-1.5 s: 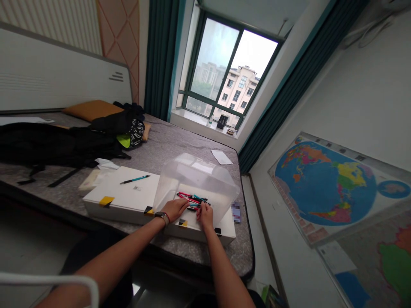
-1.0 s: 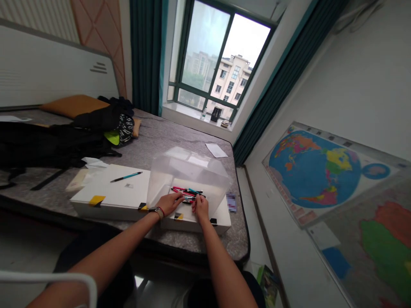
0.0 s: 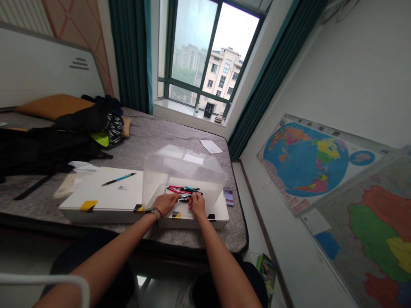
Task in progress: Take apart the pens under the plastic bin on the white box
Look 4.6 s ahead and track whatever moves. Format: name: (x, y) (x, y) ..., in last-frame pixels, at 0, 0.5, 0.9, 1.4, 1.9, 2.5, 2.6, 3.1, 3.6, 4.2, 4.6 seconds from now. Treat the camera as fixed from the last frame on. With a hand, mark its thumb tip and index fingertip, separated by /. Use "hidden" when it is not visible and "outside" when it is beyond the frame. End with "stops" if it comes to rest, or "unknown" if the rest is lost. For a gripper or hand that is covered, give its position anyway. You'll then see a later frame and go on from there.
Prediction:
teal pen with black tip: (182, 198) (179, 194) (172, 192) (172, 185) (171, 189) stops
left hand: (180, 196)/(178, 201) (179, 194)/(178, 198) (178, 192)/(176, 193) (172, 189)/(174, 183) (173, 193)/(177, 187) (180, 197)/(180, 191) stops
right hand: (194, 192)/(192, 199) (195, 193)/(192, 197) (191, 196)/(191, 193) (192, 195)/(193, 191) (191, 195)/(190, 196) (188, 195)/(186, 203) stops

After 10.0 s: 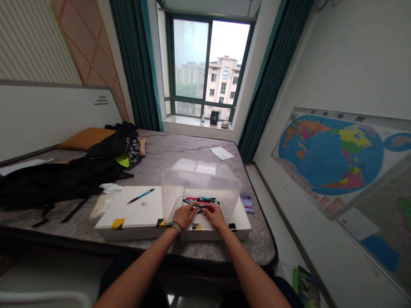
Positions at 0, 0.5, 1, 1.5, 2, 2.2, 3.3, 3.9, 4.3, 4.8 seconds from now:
teal pen with black tip: (192, 204) (185, 204) (183, 204) (182, 204) (183, 204) (185, 204) (183, 204) (183, 204) (184, 203) (182, 200)
left hand: (197, 208)/(198, 204) (195, 205)/(193, 204) (192, 203)/(190, 202) (191, 203)/(190, 202) (192, 204)/(192, 202) stops
right hand: (203, 209)/(203, 207) (209, 204)/(208, 203) (206, 206)/(209, 205) (211, 202)/(211, 201) (205, 205)/(204, 199) (198, 203)/(196, 203) (211, 195)/(209, 195) (206, 199)/(204, 195) (201, 201)/(201, 201) (198, 195)/(197, 195)

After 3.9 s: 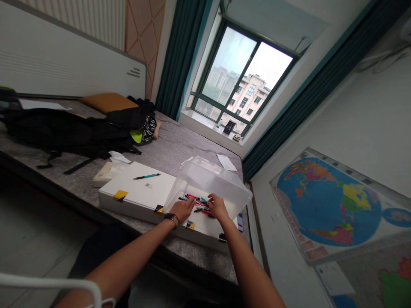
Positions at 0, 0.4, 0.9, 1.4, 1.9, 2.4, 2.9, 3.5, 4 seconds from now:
teal pen with black tip: (187, 199) (188, 199) (187, 196) (195, 199) (196, 198) (201, 197) (204, 200) (197, 198) (201, 200)
left hand: (195, 202)/(194, 202) (196, 203)/(193, 202) (194, 204)/(194, 203) (192, 208)/(199, 203) (192, 207)/(200, 207) (194, 207)/(200, 205) (195, 207)/(199, 205) (193, 202)/(196, 197) (192, 198)/(192, 192)
right hand: (209, 203)/(208, 197) (205, 203)/(204, 203) (202, 196)/(202, 196) (204, 193)/(203, 194) (200, 193)/(199, 194) (207, 191)/(206, 193) (211, 193)/(211, 192) (206, 198)/(206, 195) (200, 209)/(197, 208)

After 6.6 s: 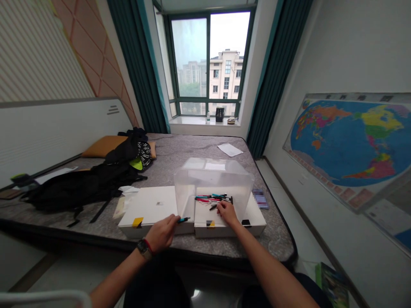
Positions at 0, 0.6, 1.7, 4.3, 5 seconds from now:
teal pen with black grip: (179, 221) (209, 208) (209, 201) (205, 201) (210, 202)
left hand: (173, 227)/(181, 219) (209, 211)/(212, 205) (207, 200)/(206, 203) (179, 188)/(180, 189) (211, 204)/(211, 202)
right hand: (218, 204)/(217, 210) (218, 201)/(219, 213) (215, 195)/(216, 201) (216, 194)/(215, 204) (218, 195)/(217, 207)

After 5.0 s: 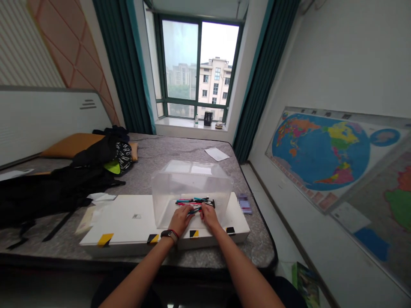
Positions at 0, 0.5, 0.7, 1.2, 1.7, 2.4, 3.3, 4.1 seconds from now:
teal pen with black grip: (195, 210) (195, 210) (194, 211) (195, 210) (187, 205) (184, 202) (188, 208) (183, 207)
left hand: (195, 213)/(195, 210) (193, 211)/(193, 211) (194, 213)/(193, 211) (192, 211)/(192, 212) (187, 208)/(188, 206) (183, 209)/(188, 205) (192, 211)/(193, 206) (191, 211)/(192, 206)

